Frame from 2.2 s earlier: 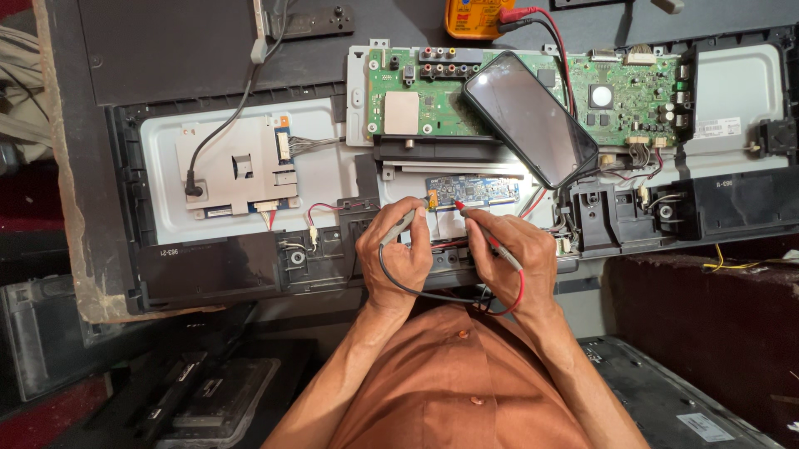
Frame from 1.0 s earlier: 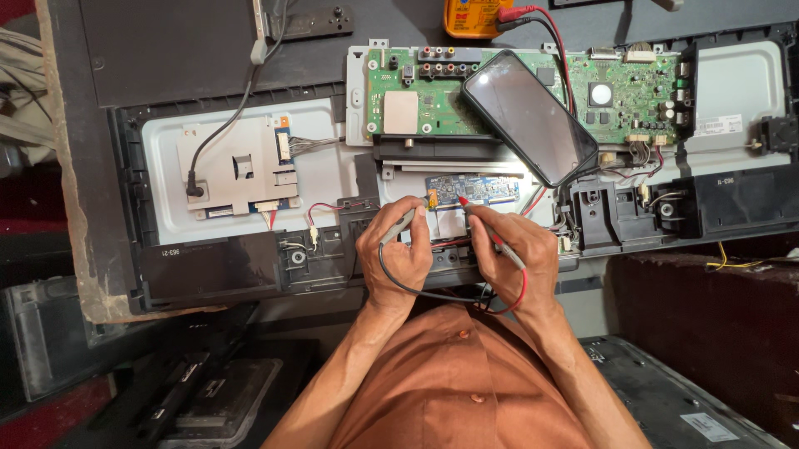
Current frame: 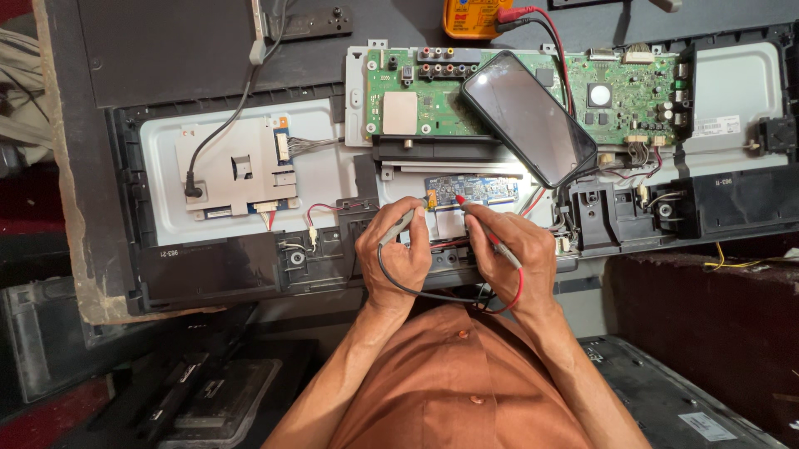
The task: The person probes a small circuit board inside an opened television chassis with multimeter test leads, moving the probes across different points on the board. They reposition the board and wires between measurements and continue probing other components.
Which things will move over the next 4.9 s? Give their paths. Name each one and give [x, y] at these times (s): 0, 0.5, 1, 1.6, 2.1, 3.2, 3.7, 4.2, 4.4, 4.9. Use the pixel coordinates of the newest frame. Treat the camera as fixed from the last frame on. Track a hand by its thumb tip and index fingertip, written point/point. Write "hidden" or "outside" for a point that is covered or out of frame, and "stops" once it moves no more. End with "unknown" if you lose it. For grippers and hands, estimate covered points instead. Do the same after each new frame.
grey test probe with red tip and red lead: [491, 233] [490, 233] [494, 233] [492, 233] [492, 233] [492, 233] [492, 232] [492, 232] [492, 232] [508, 232]
right hand: [468, 219]/[468, 203] [468, 217]/[467, 202] [470, 216]/[471, 201] [469, 216]/[469, 199] [468, 217]/[468, 201] [470, 215]/[470, 199] [470, 215]/[469, 199] [468, 215]/[468, 199] [468, 215]/[468, 200] [485, 215]/[485, 204]

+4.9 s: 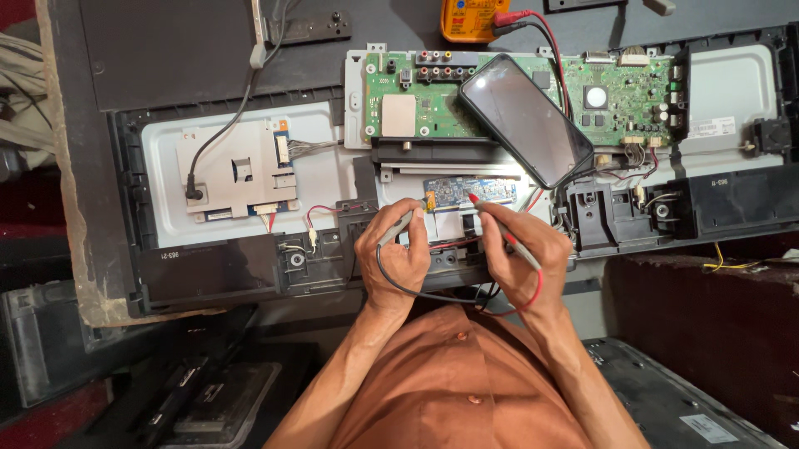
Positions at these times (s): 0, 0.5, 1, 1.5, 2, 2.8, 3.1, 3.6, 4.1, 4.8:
right hand: [484, 217]/[483, 205] [499, 217]/[501, 206] stops

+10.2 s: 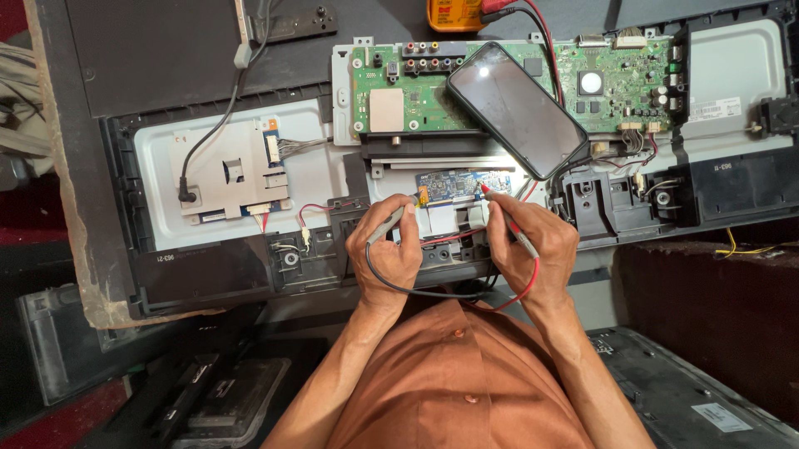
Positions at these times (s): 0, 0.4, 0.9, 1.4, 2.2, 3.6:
grey test probe with red tip and red lead: [513, 226] [512, 224] [512, 224] [513, 224] [475, 223] [474, 223]
right hand: [492, 204]/[493, 193] [492, 203]/[492, 191] [492, 203]/[492, 191] [493, 204]/[493, 191] [453, 208]/[452, 188] [453, 207]/[451, 188]

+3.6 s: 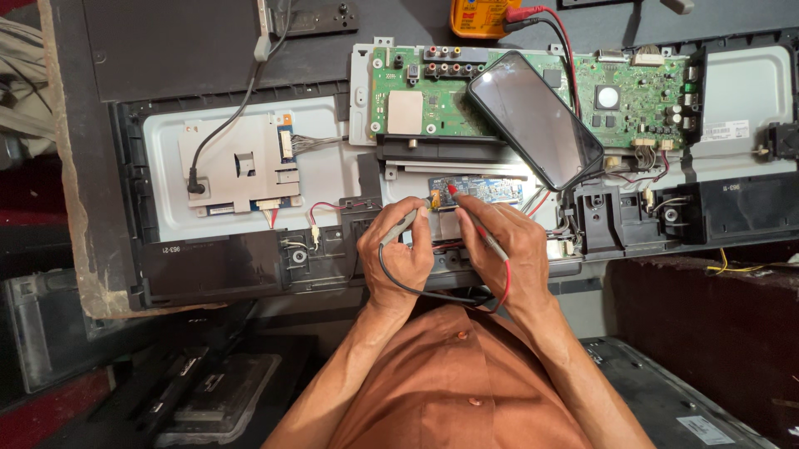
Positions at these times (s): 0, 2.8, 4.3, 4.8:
grey test probe with red tip and red lead: [481, 229] hidden [481, 259] [479, 256]
right hand: [460, 213]/[460, 194] outside [461, 236]/[457, 219] [459, 237]/[456, 220]

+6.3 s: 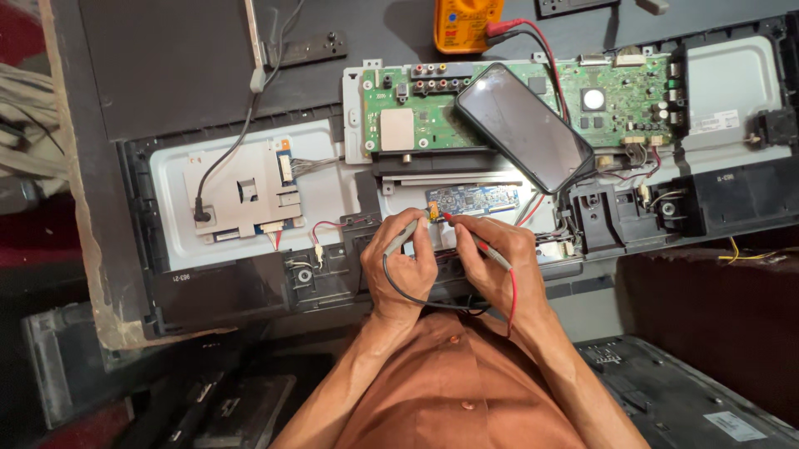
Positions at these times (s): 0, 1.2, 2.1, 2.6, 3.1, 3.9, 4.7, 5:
grey test probe with red tip and red lead: [481, 243] [483, 246] [500, 256] [506, 256] [506, 256] [506, 256] [501, 261] [503, 264]
grey test probe with black lead: [403, 236] [396, 230] [345, 213] [339, 197] [337, 201] [337, 201] [335, 216] [335, 219]
black smartphone: [524, 128] [524, 128] [524, 128] [524, 128] [519, 133] [561, 112] [575, 107] [575, 107]
left hand: [420, 220]/[418, 214] [408, 213]/[406, 197] [325, 244]/[338, 194] [334, 233]/[343, 193] [341, 245]/[349, 210] [338, 245]/[345, 214] [330, 276]/[349, 241] [326, 274]/[345, 243]
right hand: [460, 230]/[455, 217] [467, 240]/[466, 211] [519, 260]/[501, 224] [517, 193]/[586, 126] [510, 185]/[572, 119] [572, 160]/[623, 92] [536, 286]/[497, 247] [541, 299]/[493, 261]

